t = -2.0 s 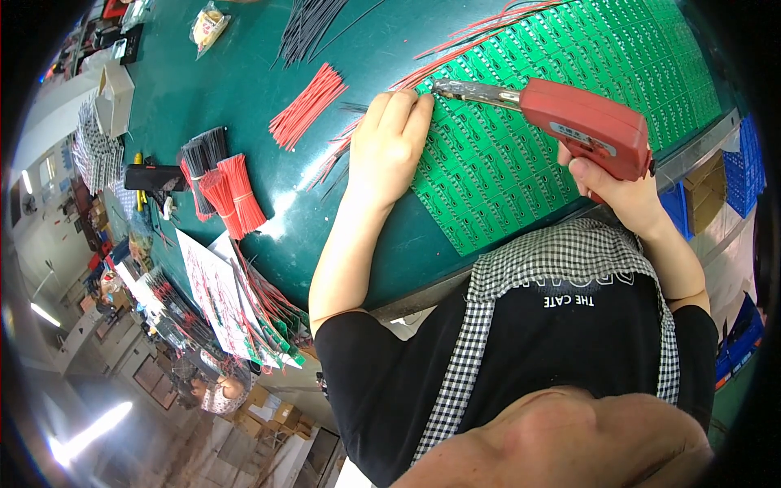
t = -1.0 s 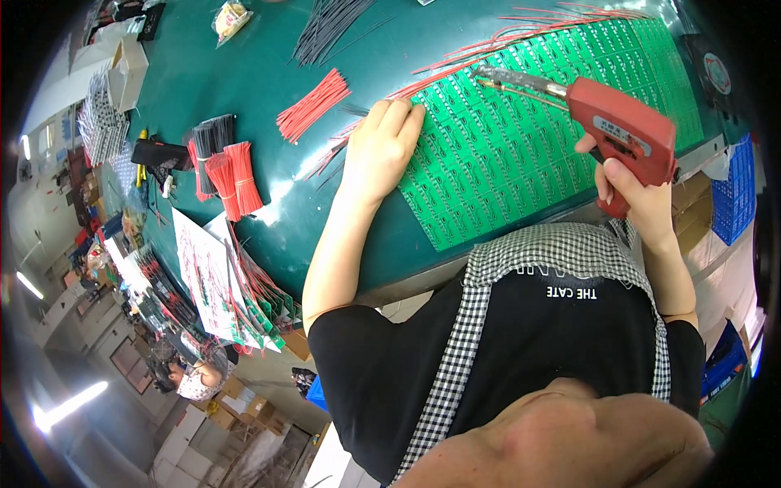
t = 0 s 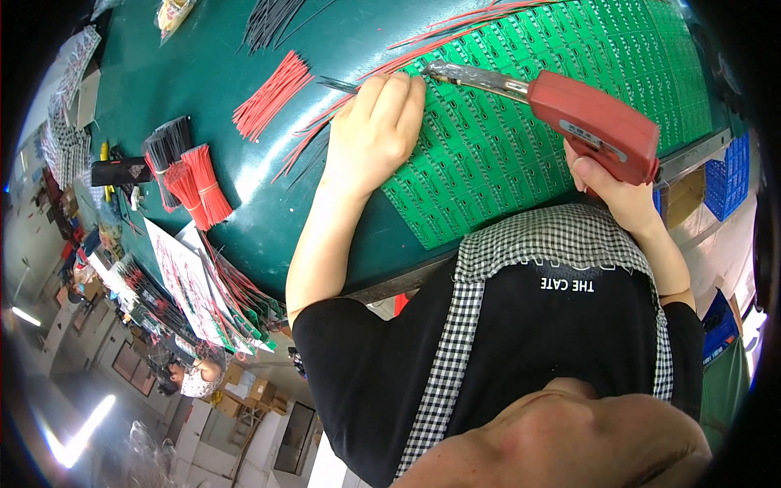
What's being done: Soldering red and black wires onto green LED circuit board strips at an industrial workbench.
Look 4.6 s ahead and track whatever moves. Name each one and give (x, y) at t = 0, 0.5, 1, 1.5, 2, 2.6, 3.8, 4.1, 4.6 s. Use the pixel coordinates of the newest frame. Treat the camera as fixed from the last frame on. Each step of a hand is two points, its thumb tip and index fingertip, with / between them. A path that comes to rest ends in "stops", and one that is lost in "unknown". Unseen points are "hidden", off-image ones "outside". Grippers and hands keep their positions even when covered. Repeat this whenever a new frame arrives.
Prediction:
red soldering gun: (577, 110) (587, 110) (596, 106) (590, 109) (595, 107) (615, 104) (654, 101) (663, 115) (656, 126)
small bunch of black wires: (354, 89) (353, 88) (363, 78) (365, 80) (365, 79) (413, 76) (354, 31) (562, 113) hidden
left hand: (406, 104)/(414, 81) (406, 104)/(414, 81) (418, 94)/(435, 71) (421, 94)/(435, 69) (420, 97)/(432, 68) (408, 80)/(418, 63) outside (560, 108)/(565, 125) (474, 29)/(480, 25)
right hand: (572, 163)/(567, 139) (576, 166)/(568, 120) (587, 154)/(581, 123) (583, 162)/(582, 142) (588, 156)/(582, 120) (609, 152)/(600, 112) (641, 142)/(632, 110) (635, 156)/(661, 105) (638, 161)/(653, 112)

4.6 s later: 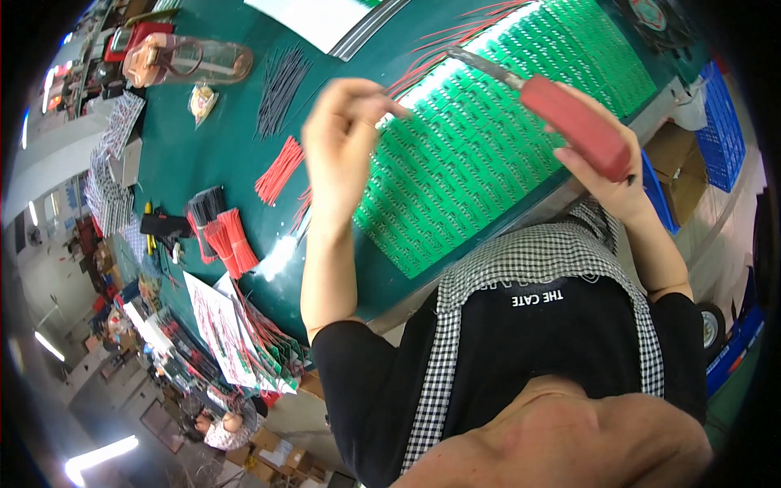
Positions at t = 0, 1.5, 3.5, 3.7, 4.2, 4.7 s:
red soldering gun: (565, 115) (529, 139) (537, 127) (534, 131) (554, 112) (552, 112)
left hand: (390, 103)/(396, 98) (396, 150)/(399, 129) (405, 137)/(410, 118) (404, 137)/(409, 119) (399, 136)/(411, 117) (414, 122)/(419, 107)
right hand: (561, 155)/(556, 104) (525, 185)/(523, 157) (543, 168)/(535, 145) (533, 176)/(533, 144) (552, 161)/(542, 122) (551, 155)/(544, 121)

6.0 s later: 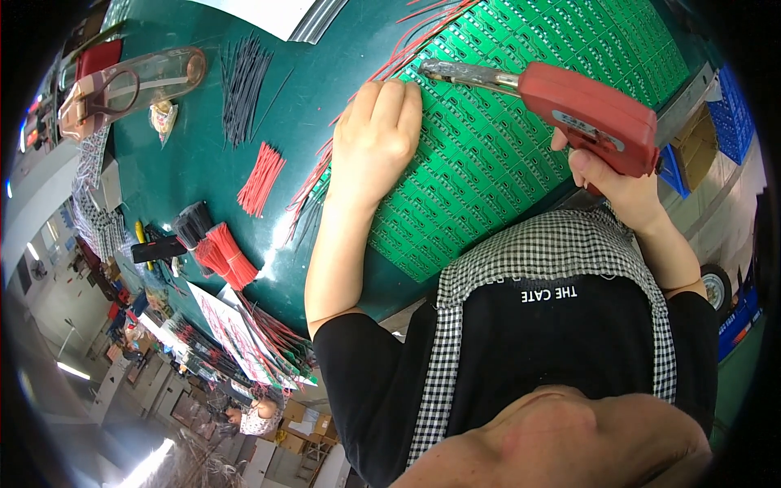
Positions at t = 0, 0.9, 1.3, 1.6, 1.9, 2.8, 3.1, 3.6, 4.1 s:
red soldering gun: (571, 101) (578, 94) (587, 97) (595, 89) (636, 93) (647, 109) (660, 105) stops
bunch of black wires: hidden hidden hidden hidden hidden (232, 111) (222, 103) (204, 119) (455, 169)
left hand: (401, 111)/(411, 86) (416, 94)/(422, 74) unknown
right hand: (573, 155)/(557, 114) (577, 149)/(577, 125) (583, 150)/(578, 115) (592, 141)/(582, 111) (623, 138)/(611, 96) (636, 148)/(626, 123) (649, 146)/(643, 109) (651, 141)/(647, 101) (638, 132)/(650, 85)

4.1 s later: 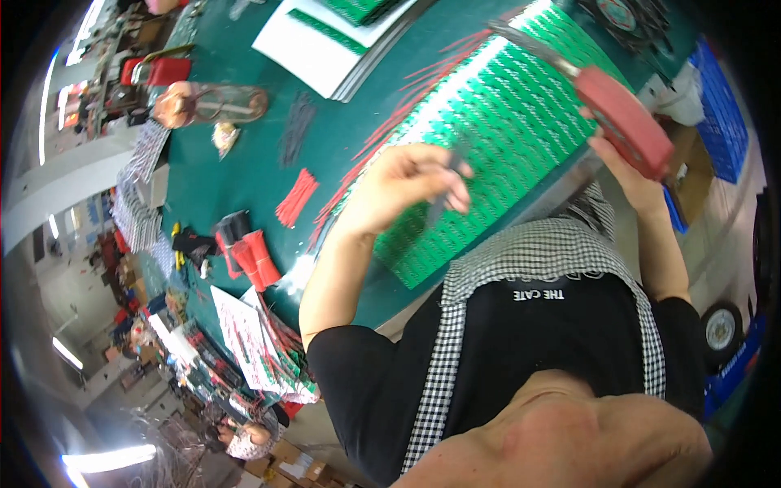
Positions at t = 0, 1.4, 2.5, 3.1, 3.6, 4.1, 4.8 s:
red soldering gun: (613, 107) (553, 119) (552, 119) (549, 131) (553, 128) (559, 119) (555, 125)
bunch of black wires: (449, 178) (503, 128) (370, 158) (371, 157) (374, 151) (377, 144) (381, 149)
left hand: (444, 169)/(456, 163) (480, 87)/(490, 86) (425, 151)/(428, 131) (425, 148)/(430, 127) unknown
right hand: (596, 140)/(598, 97) (535, 191)/(564, 94) (553, 161)/(541, 128) (548, 170)/(543, 145) (550, 173)/(542, 138) (557, 158)/(551, 135) (555, 164)/(550, 136)

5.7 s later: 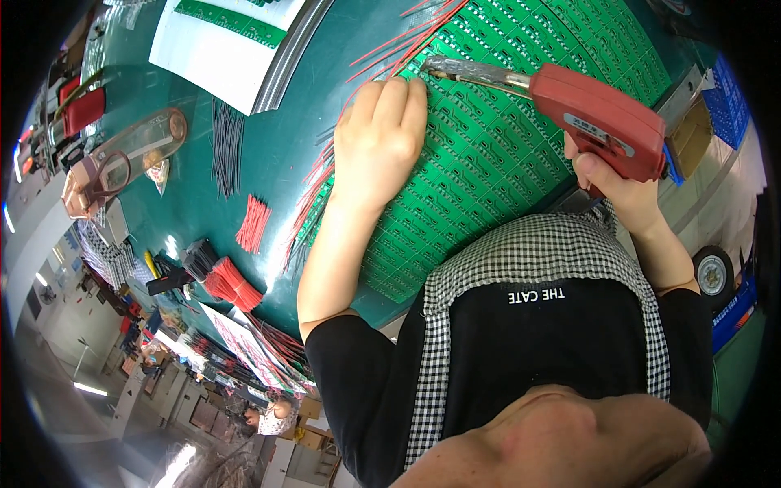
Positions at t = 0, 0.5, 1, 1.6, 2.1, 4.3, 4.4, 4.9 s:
red soldering gun: (582, 105) (579, 111) (575, 113) (607, 95) (594, 98) (612, 100) (612, 100) (633, 88)
left hand: (403, 109)/(416, 83) (412, 112)/(415, 89) (410, 111)/(414, 88) (414, 103)/(419, 76) (417, 92)/(434, 71) (435, 89)/(450, 60) (435, 88)/(449, 60) (435, 79)/(452, 58)
right hand: (575, 159)/(572, 134) (574, 166)/(569, 132) (578, 163)/(569, 126) (600, 149)/(590, 110) (593, 155)/(587, 121) (607, 153)/(605, 131) (608, 152)/(604, 126) (631, 139)/(618, 101)

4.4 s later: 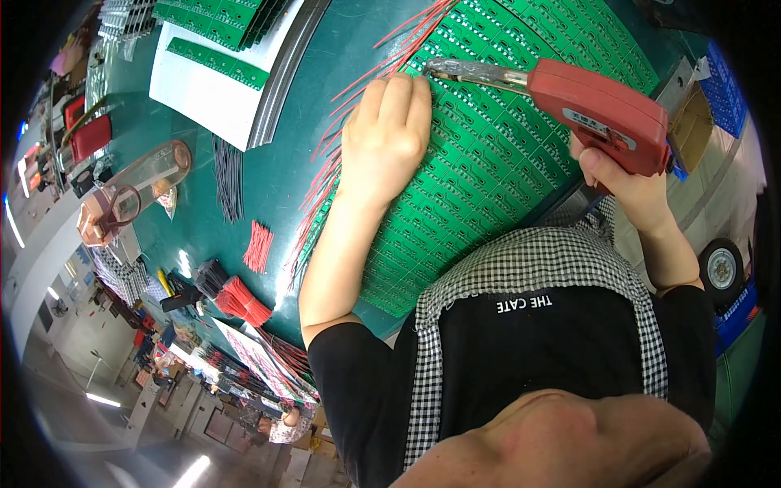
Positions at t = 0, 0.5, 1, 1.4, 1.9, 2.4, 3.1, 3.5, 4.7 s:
red soldering gun: (582, 99) (603, 83) (596, 89) (594, 94) (609, 81) (619, 74) (597, 86) (593, 88) (615, 80)
left hand: (411, 106)/(420, 79) (409, 98)/(422, 77) (422, 95)/(429, 65) (421, 96)/(428, 66) (416, 89)/(422, 61) (411, 86)/(411, 68) (426, 95)/(430, 70) stops
right hand: (581, 153)/(578, 126) (603, 137)/(590, 99) (593, 141)/(593, 131) (595, 145)/(588, 113) (608, 134)/(599, 104) (621, 126)/(609, 77) (597, 139)/(589, 119) (592, 143)/(588, 120) (615, 133)/(601, 93)

